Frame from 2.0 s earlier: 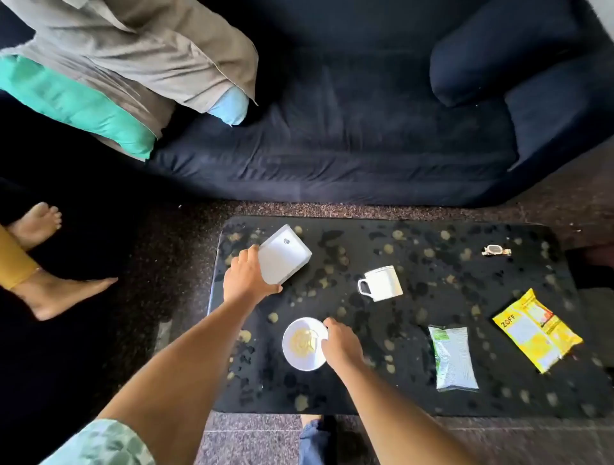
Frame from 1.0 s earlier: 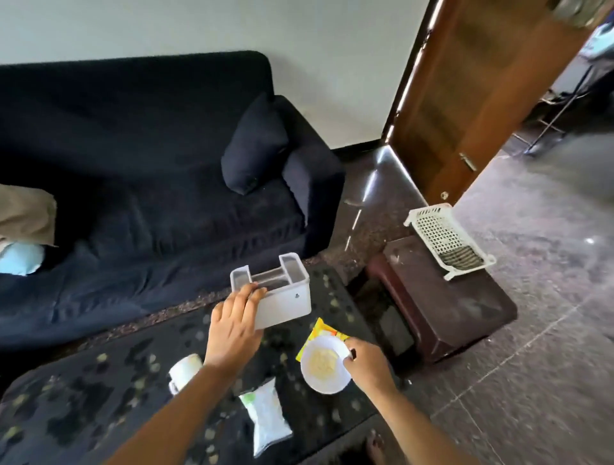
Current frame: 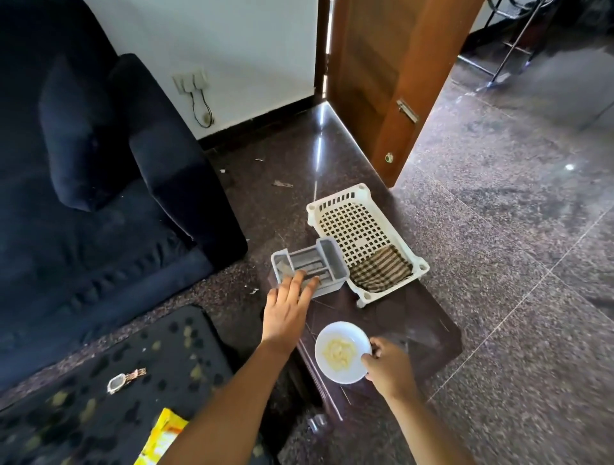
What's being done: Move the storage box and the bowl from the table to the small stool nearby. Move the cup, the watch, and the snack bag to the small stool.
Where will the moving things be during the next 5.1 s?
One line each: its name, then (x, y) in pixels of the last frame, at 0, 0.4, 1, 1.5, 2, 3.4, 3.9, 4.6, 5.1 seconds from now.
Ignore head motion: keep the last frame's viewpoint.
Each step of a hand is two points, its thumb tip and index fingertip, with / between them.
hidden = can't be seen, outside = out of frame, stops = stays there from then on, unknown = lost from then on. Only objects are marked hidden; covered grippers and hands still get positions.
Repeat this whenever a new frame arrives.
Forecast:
white bowl with food: (342, 352) (338, 342) (334, 316) stops
white mug: outside outside outside outside outside outside (201, 450) (347, 367) (348, 368)
rose gold wristwatch: (124, 381) (124, 381) (124, 381) (124, 381) (124, 381) (111, 391) (259, 402) (376, 349) (371, 345)
left hand: (302, 307)/(312, 282) (309, 299)/(287, 235) (305, 298)/(279, 241) (216, 346)/(178, 308) outside outside outside/(187, 438) (367, 386)/(334, 358) (365, 394)/(321, 353)
right hand: (366, 360)/(362, 354) (361, 349)/(357, 342) (355, 327)/(351, 321) (277, 365)/(278, 347) outside/(181, 460) (111, 401)/(117, 382) (251, 414)/(257, 400) (373, 356)/(385, 352) (375, 347)/(381, 334)

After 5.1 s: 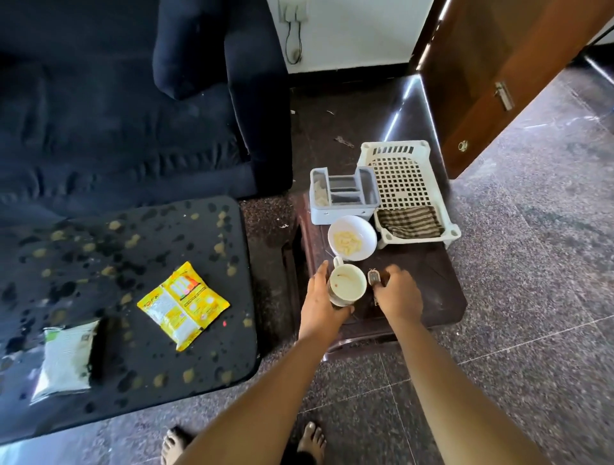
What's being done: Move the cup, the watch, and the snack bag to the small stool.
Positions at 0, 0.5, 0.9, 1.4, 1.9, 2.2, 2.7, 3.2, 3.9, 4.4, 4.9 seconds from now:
yellow snack bag: (183, 305) (183, 305) (181, 305) (174, 308) (250, 272) (422, 254) (425, 273) (417, 290) stops
white and green snack bag: (66, 361) (66, 361) (72, 358) (70, 359) (121, 324) (313, 284) (397, 257) (419, 268) (431, 280) stops
brown checked cloth: (410, 221) (410, 221) (410, 221) (410, 221) (410, 221) (410, 221) (410, 221) (410, 221) (410, 221) (410, 221) (397, 223)
left hand: (353, 308)/(327, 263) (106, 323)/(82, 306) (73, 341)/(38, 344) (78, 343)/(55, 351) (135, 307)/(114, 303) (332, 274)/(314, 259) (410, 260)/(390, 240) (429, 283)/(428, 253) (422, 299)/(413, 261) (430, 258)/(415, 231) (399, 254)/(397, 229)
right hand: (377, 280)/(387, 273) (203, 292)/(206, 282) (175, 305)/(198, 283) (164, 311)/(184, 290) (235, 280)/(255, 249) (423, 257)/(435, 235) (430, 291)/(419, 273) (450, 258)/(428, 271) (439, 276)/(456, 262) (449, 243)/(460, 226) (410, 228)/(401, 201)

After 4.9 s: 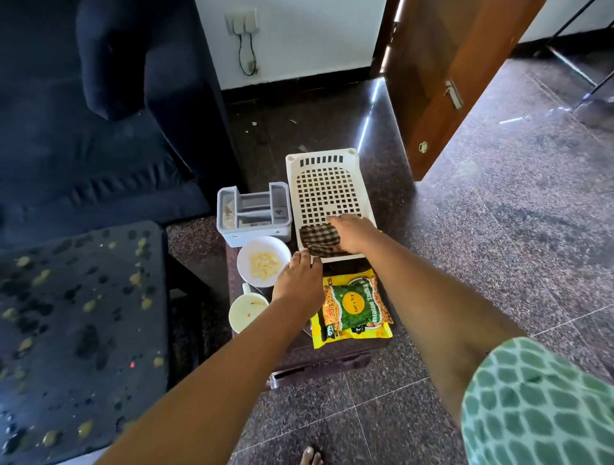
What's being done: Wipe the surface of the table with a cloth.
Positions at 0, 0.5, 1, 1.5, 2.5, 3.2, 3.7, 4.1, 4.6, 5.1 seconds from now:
brown checked cloth: (324, 239) (331, 234) (283, 264) (65, 347) (146, 257) (155, 242) (142, 239) (144, 235) (133, 242) (132, 246)
left hand: (313, 277)/(314, 248) (311, 277)/(316, 248) (242, 263)/(255, 264) (33, 323)/(43, 327) (82, 280)/(82, 253) (90, 279)/(86, 251) stops
right hand: (336, 244)/(329, 215) (331, 240)/(340, 220) (261, 260)/(275, 244) (40, 349)/(51, 330) (139, 255)/(161, 231) (122, 237)/(144, 219) (108, 238)/(121, 217) (111, 232)/(125, 212) (100, 252)/(110, 230) (110, 259)/(116, 238)

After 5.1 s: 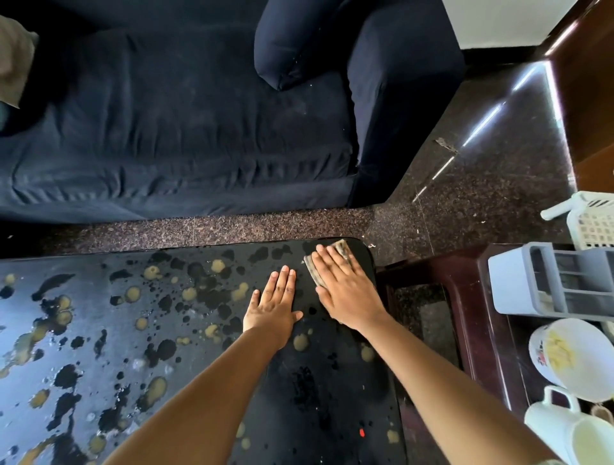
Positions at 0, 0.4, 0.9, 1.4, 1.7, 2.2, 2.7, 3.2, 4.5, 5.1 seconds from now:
brown checked cloth: (333, 268) (326, 272) (336, 278) (363, 292) (349, 323) (365, 349) (372, 350) (347, 361) (344, 401) (382, 417)
left hand: (297, 307)/(288, 268) (297, 307)/(289, 268) (297, 307)/(288, 269) (298, 306)/(289, 268) (295, 307)/(289, 273) (307, 401)/(279, 345) (304, 399)/(280, 347) (302, 401)/(280, 348) (302, 401)/(281, 349) (303, 401)/(287, 354)
right hand: (320, 285)/(320, 255) (312, 292)/(310, 261) (323, 298)/(319, 268) (345, 300)/(351, 271) (339, 348)/(334, 314) (345, 362)/(352, 328) (343, 352)/(360, 325) (321, 373)/(332, 337) (324, 426)/(326, 386) (361, 433)/(367, 394)

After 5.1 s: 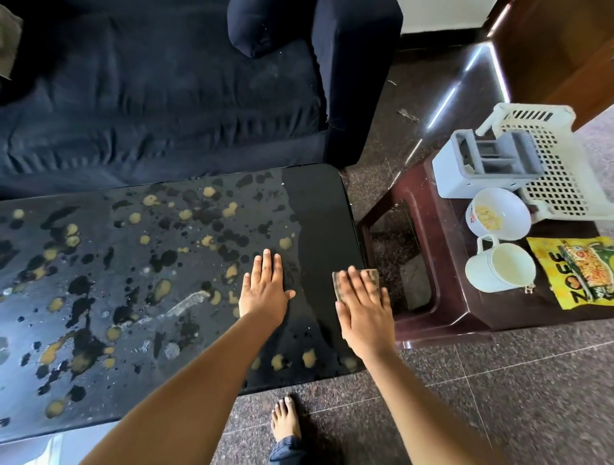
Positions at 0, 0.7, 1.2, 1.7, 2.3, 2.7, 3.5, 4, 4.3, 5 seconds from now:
brown checked cloth: (357, 291) (343, 342) (362, 335) (360, 327) (337, 300) (310, 239) (266, 188) (276, 195) (262, 185) (290, 204)
left hand: (291, 286)/(274, 250) (295, 320)/(286, 280) (296, 321)/(287, 281) (296, 321)/(287, 281) (286, 299)/(283, 270) (261, 234)/(253, 203) (264, 222)/(235, 184) (261, 219)/(226, 188) (261, 219)/(220, 186) (251, 232)/(216, 191)
right hand: (341, 305)/(344, 277) (333, 368)/(325, 334) (349, 358)/(346, 325) (340, 336)/(346, 308) (324, 317)/(319, 291) (302, 232)/(305, 212) (255, 198)/(256, 179) (268, 209)/(261, 188) (250, 192)/(248, 171) (275, 204)/(281, 183)

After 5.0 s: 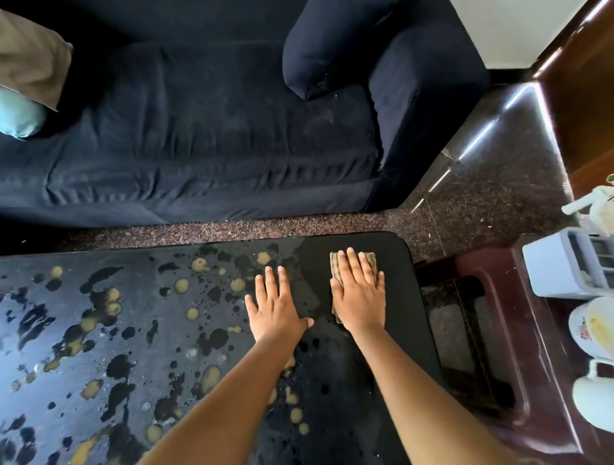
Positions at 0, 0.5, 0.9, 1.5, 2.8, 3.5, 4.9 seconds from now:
brown checked cloth: (353, 280) (335, 295) (336, 317) (350, 341) (356, 387) (333, 442) (346, 462)
left hand: (310, 313)/(275, 263) (308, 315)/(272, 270) (301, 318)/(272, 272) (296, 323)/(267, 276) (292, 385)/(284, 340) (284, 443)/(265, 394) (274, 447)/(266, 396)
right hand: (337, 279)/(344, 254) (319, 305)/(322, 276) (319, 330)/(322, 300) (339, 357)/(335, 324) (346, 408)/(340, 370) outside/(314, 437) outside/(333, 428)

